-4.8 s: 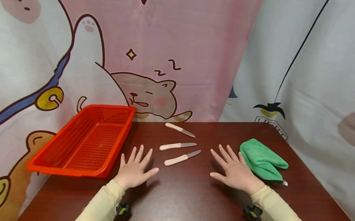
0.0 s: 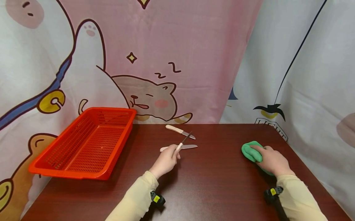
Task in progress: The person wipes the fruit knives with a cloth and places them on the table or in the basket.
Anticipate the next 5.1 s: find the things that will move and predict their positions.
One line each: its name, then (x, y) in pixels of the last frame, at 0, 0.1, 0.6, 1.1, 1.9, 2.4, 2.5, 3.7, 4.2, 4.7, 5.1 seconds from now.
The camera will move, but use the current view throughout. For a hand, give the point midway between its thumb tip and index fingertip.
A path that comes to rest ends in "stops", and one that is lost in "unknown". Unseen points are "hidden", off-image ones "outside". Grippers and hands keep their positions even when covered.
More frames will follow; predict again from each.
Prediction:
fruit knife with cream handle: (180, 146) (179, 146) (180, 147) (179, 147) (178, 154) (181, 149) (181, 149) (175, 148) (176, 146) (177, 153) (178, 154)
green cloth: (254, 153) (254, 153) (244, 154) (223, 152) (190, 151) (195, 143) (196, 142) (208, 140) (196, 147) (190, 152) (190, 150)
right hand: (258, 154) (258, 153) (248, 152) (227, 148) (196, 151) (200, 143) (202, 142) (215, 139) (203, 147) (196, 151) (196, 150)

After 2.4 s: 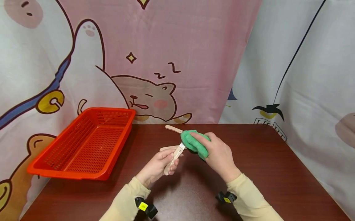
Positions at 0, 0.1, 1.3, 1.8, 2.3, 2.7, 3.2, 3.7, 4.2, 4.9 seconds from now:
green cloth: (195, 143) (196, 142) (208, 140) (196, 147) (189, 152) (190, 151) (195, 144) (197, 142) (203, 142) (207, 144)
right hand: (200, 143) (201, 142) (215, 139) (202, 148) (196, 151) (196, 150) (201, 144) (203, 143) (208, 141) (212, 143)

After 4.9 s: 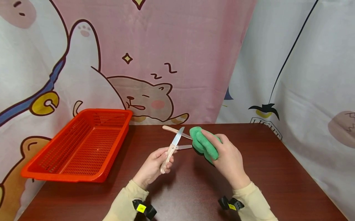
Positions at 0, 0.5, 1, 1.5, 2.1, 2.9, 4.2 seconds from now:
fruit knife with cream handle: (172, 148) (174, 149) (173, 154) (175, 154) (178, 154) (173, 151) (167, 142)
green cloth: (204, 144) (192, 151) (187, 154) (189, 153) (198, 147) (212, 141) (205, 144)
left hand: (177, 153) (178, 154) (179, 155) (181, 158) (183, 160) (177, 155) (166, 145)
right hand: (209, 143) (199, 151) (193, 154) (195, 152) (204, 146) (218, 138) (210, 141)

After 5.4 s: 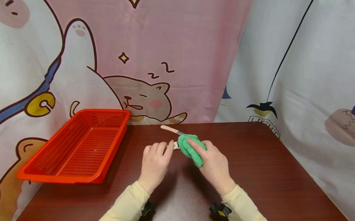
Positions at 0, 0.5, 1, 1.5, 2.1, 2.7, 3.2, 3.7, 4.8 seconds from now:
fruit knife with cream handle: (176, 145) (174, 145) (172, 144) (172, 143) (173, 141) (176, 144) (177, 145) (175, 145) (169, 141)
green cloth: (191, 149) (198, 145) (201, 144) (204, 142) (192, 148) (189, 151) (193, 149) (199, 145) (209, 143)
right hand: (197, 150) (203, 145) (206, 144) (208, 141) (198, 149) (194, 152) (198, 149) (203, 145) (213, 140)

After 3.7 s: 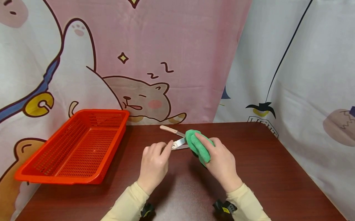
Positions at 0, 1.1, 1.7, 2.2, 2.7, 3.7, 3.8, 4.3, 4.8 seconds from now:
fruit knife with cream handle: (174, 145) (169, 141) (175, 141) (177, 144) (178, 144) (175, 144) (175, 143) (164, 135) (139, 120)
green cloth: (198, 145) (208, 143) (193, 151) (190, 151) (193, 151) (204, 145) (207, 144) (210, 144) (211, 144)
left hand: (173, 146) (169, 143) (174, 143) (177, 145) (177, 146) (174, 146) (173, 145) (163, 137) (139, 123)
right hand: (203, 145) (212, 140) (198, 151) (196, 151) (197, 150) (209, 143) (211, 141) (215, 140) (217, 140)

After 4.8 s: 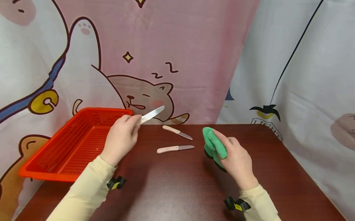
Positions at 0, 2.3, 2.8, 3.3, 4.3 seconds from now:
fruit knife with cream handle: (143, 119) hidden hidden (81, 145) (81, 145)
green cloth: (215, 145) (226, 151) (225, 151) (225, 151) (219, 147)
right hand: (220, 142) (231, 147) (230, 147) (230, 147) (224, 142)

